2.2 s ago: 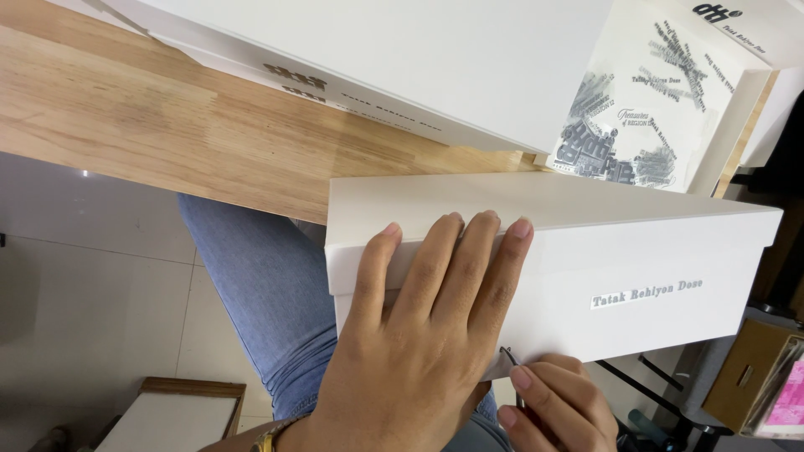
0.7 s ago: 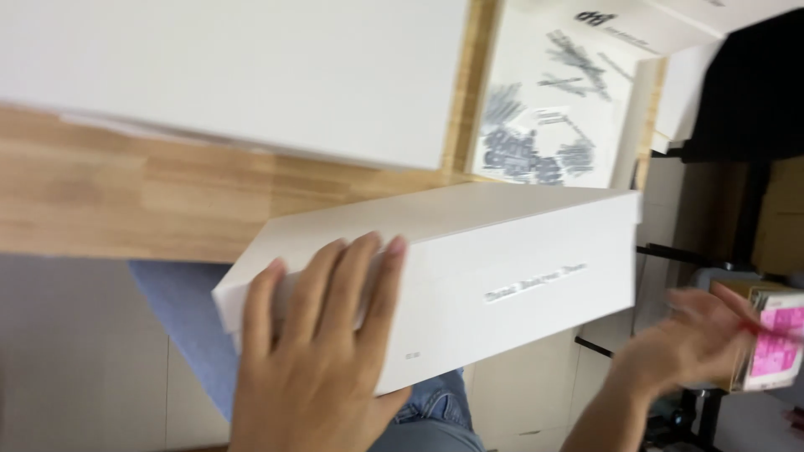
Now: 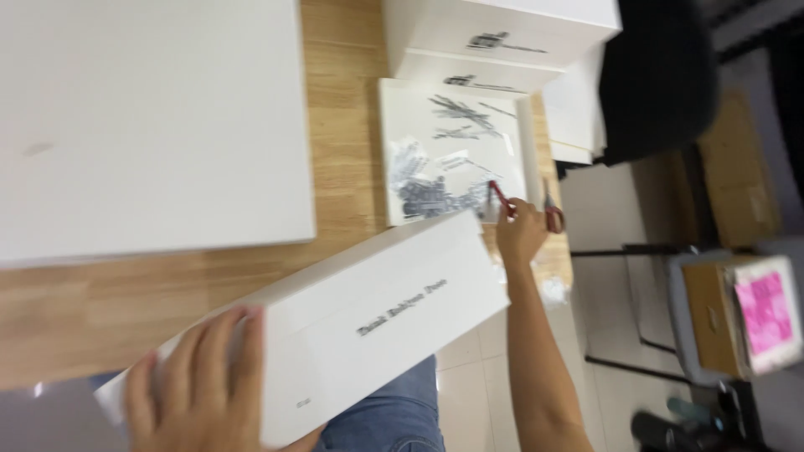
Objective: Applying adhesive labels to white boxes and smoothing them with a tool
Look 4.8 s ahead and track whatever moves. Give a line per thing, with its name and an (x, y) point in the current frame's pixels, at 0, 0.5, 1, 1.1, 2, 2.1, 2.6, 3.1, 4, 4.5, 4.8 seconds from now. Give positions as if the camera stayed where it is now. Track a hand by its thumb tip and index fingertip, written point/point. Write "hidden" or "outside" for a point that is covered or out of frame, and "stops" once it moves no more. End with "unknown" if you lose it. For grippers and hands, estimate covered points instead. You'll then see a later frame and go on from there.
white lidded box with silver lettering: (320, 339) (281, 335) (244, 342) (245, 342) (241, 343) stops
red tweezers: (502, 200) (486, 186) stops
left hand: (280, 372)/(254, 307) (268, 392)/(225, 312) (236, 363)/(209, 308) (240, 362)/(208, 308) (234, 362)/(205, 310) (232, 363)/(205, 310) (231, 362)/(203, 311) (232, 360)/(203, 311) (235, 362)/(204, 310) (232, 366)/(205, 311) (225, 363)/(204, 310)
right hand: (505, 207)/(508, 202) (329, 386)/(332, 377) (297, 401)/(296, 395) (300, 400)/(300, 395) (302, 401)/(305, 393) (300, 401)/(302, 397) (294, 401)/(305, 398) (301, 399)/(302, 397) (306, 393)/(306, 397) (306, 395)/(305, 401) (313, 391)/(303, 399)

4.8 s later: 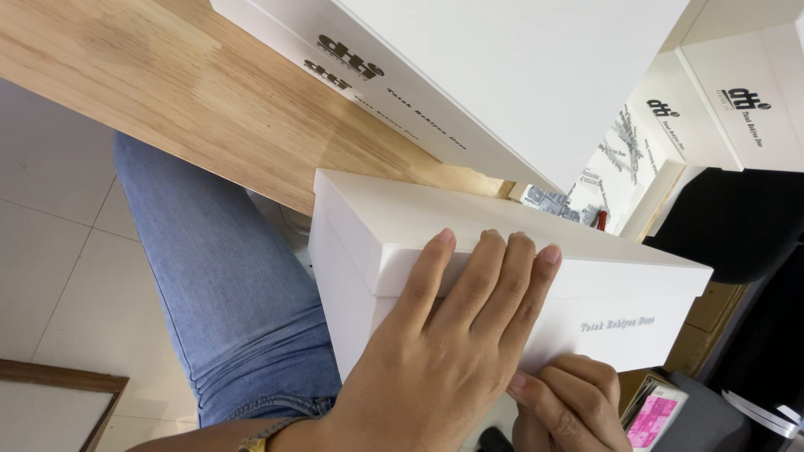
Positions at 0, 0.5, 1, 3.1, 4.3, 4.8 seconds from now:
left hand: (526, 315)/(551, 247) (527, 320)/(551, 247) (524, 313)/(552, 246) outside/(572, 444) outside/(460, 437) (509, 370)/(574, 264)
right hand: (522, 371)/(513, 374) (518, 368)/(509, 378) (520, 370)/(513, 376) (604, 434)/(613, 430) (540, 390)/(566, 396) (516, 371)/(527, 371)

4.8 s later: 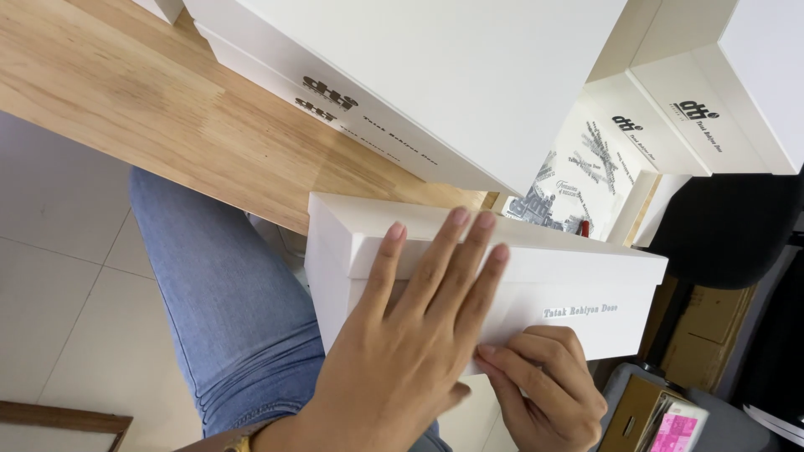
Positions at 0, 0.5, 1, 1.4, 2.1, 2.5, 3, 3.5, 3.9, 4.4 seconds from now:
left hand: (471, 350)/(505, 244) (474, 315)/(495, 234) (478, 312)/(494, 234) stops

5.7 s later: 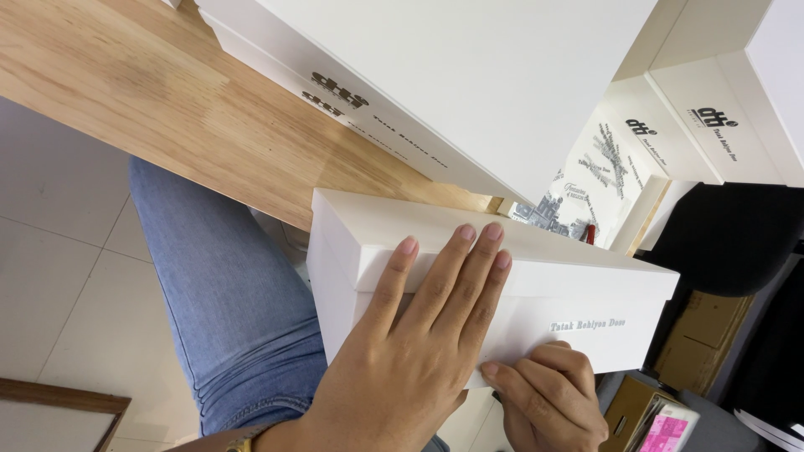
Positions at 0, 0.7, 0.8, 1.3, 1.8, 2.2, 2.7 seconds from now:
white lidded box with silver lettering: (485, 293) (486, 294) (486, 293) (488, 296) (488, 295) (490, 295) (501, 306)
left hand: (485, 326)/(507, 251) (484, 331)/(508, 251) (484, 329)/(509, 251) (478, 331)/(508, 254) (473, 337)/(507, 255) (473, 342)/(509, 257) (459, 383)/(536, 286)
right hand: (499, 367)/(489, 367) (499, 367)/(489, 369) (499, 370)/(488, 369) (501, 368)/(488, 369) (506, 364)/(493, 368) (510, 362)/(497, 364) (531, 424)/(539, 411)

